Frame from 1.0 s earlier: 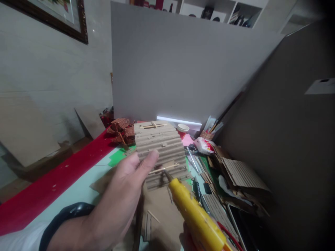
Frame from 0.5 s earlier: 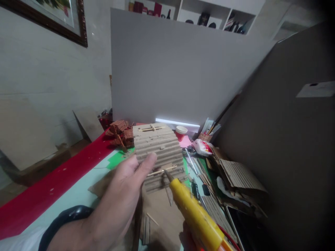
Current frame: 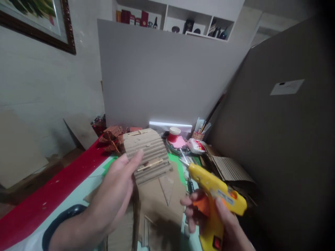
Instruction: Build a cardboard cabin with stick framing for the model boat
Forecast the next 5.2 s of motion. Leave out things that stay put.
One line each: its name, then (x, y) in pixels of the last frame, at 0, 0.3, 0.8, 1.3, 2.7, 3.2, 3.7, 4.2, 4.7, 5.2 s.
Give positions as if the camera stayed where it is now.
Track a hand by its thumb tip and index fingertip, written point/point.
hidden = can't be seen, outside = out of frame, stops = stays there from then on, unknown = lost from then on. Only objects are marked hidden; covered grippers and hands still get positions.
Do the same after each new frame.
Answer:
curved corrugated cardboard panel with windows: (147, 155) (134, 148) (122, 165) (132, 170) (149, 161) (152, 168) (155, 174) (157, 177) (157, 180) (158, 181)
short wooden stick: (149, 220) (149, 220) (149, 220) (148, 219) (175, 187) (177, 187) (163, 190) (163, 191) (165, 192) (166, 194)
left hand: (144, 149)/(150, 145) (132, 137)/(138, 133) (123, 156)/(126, 148) (130, 158)/(137, 153) (146, 159)/(143, 153) (150, 165)/(147, 158) (154, 172)/(153, 166) (154, 173)/(151, 166) (154, 175)/(154, 167) (162, 184)/(158, 167)

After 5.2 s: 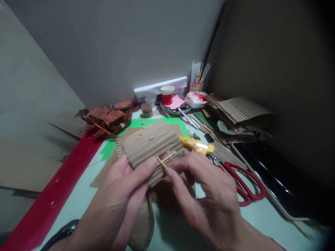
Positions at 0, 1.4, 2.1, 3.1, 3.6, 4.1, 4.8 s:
curved corrugated cardboard panel with windows: (154, 149) (154, 145) (158, 150) (158, 152) (159, 153) stops
short wooden stick: (162, 163) (161, 166) (162, 165) (163, 172) stops
left hand: (158, 151)/(150, 134) (157, 150)/(140, 126) (151, 146)/(147, 133) (161, 151)/(156, 136) (158, 145)/(156, 135) (153, 143)/(150, 131) (159, 149)/(155, 135)
right hand: (174, 170)/(172, 181) (163, 172)/(167, 152) (165, 169)/(165, 153) (165, 175)/(161, 153) (164, 173)/(161, 153) (163, 176)/(159, 159) (167, 178)/(162, 169)

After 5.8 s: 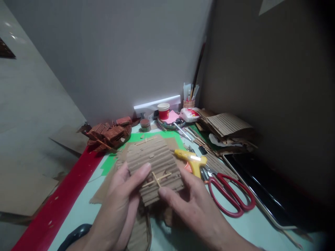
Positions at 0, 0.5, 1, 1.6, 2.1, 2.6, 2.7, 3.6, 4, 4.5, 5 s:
curved corrugated cardboard panel with windows: (154, 167) (148, 163) (157, 169) (154, 169) (152, 168) (153, 171) (153, 171) (154, 169) (160, 166) (167, 166) (162, 191)
short wooden stick: (157, 180) (149, 177) (157, 185) (157, 190) (154, 189) (157, 190) (157, 191) (154, 190) (158, 190) (159, 192) hidden
left hand: (150, 158)/(149, 147) (142, 152)/(144, 141) (150, 157)/(155, 151) (147, 156)/(155, 149) (142, 157)/(150, 149) (148, 158)/(156, 150) (148, 157)/(155, 150) (147, 156)/(153, 148) (152, 159)/(159, 151) (157, 160)/(163, 150) (135, 166)/(159, 152)
right hand: (158, 187)/(155, 171) (167, 176)/(165, 171) (186, 165)/(182, 155) (175, 189)/(157, 179) (176, 190)/(157, 174) (161, 194)/(157, 179) (161, 193)/(157, 179) (174, 192)/(168, 169) (176, 162)/(172, 160) (178, 170)/(167, 159) (195, 174)/(171, 173)

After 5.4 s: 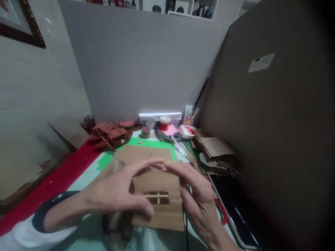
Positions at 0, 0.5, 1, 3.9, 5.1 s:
curved corrugated cardboard panel with windows: (158, 194) (157, 189) (145, 161) (137, 153) (147, 144)
small flat cardboard piece: hidden hidden hidden (201, 158) (185, 145)
left hand: (161, 212)/(165, 163) (161, 194)/(165, 163) (150, 167)/(151, 144) (138, 150)/(137, 131) (151, 150)/(146, 127)
right hand: (178, 176)/(163, 169) (180, 172)/(177, 159) (199, 157)/(202, 161) (218, 153)/(217, 146) (204, 145)/(202, 144)

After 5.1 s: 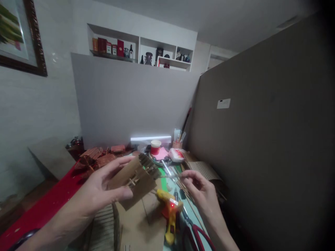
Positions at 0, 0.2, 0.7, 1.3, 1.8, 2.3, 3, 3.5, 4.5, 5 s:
curved corrugated cardboard panel with windows: (135, 180) (129, 175) (131, 181) (144, 196) (146, 195) (148, 199) (147, 200) (153, 203) (152, 196) (150, 183)
small flat cardboard piece: (171, 176) (179, 181) (178, 186) (180, 187) (168, 191) (164, 190) hidden hidden hidden (155, 211)
left hand: (138, 187)/(136, 161) (131, 180)/(127, 156) (135, 185)/(132, 161) (149, 205)/(150, 177) (149, 205)/(155, 179) (148, 207)/(157, 183) (148, 207)/(157, 183) (151, 198)/(158, 174) (171, 178)/(166, 162) (144, 166)/(150, 162)
right hand: (186, 177)/(186, 174) (187, 175)/(191, 184) (176, 187)/(182, 173) (184, 191)/(182, 179) (170, 205)/(168, 182) (168, 202)/(162, 181) (157, 208)/(162, 179) (146, 222)/(149, 186) unknown

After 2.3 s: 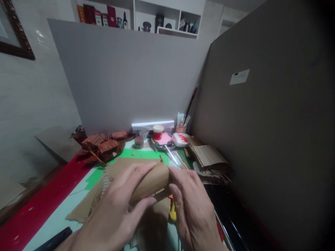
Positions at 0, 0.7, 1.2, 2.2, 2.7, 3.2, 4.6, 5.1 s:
curved corrugated cardboard panel with windows: (151, 183) (149, 185) (156, 187) (155, 180) (151, 168) (159, 156) (161, 161) (142, 178)
small flat cardboard piece: (167, 174) hidden hidden hidden (159, 194) (159, 194) (133, 223) (127, 203)
left hand: (151, 191)/(160, 167) (151, 191)/(159, 168) (154, 182)/(161, 158) (175, 162)/(169, 146) (143, 150)/(151, 146) (130, 159)/(134, 145) (133, 206)/(131, 181) (122, 189)/(121, 166)
right hand: (173, 187)/(165, 166) (161, 193)/(165, 163) (149, 205)/(151, 171) unknown

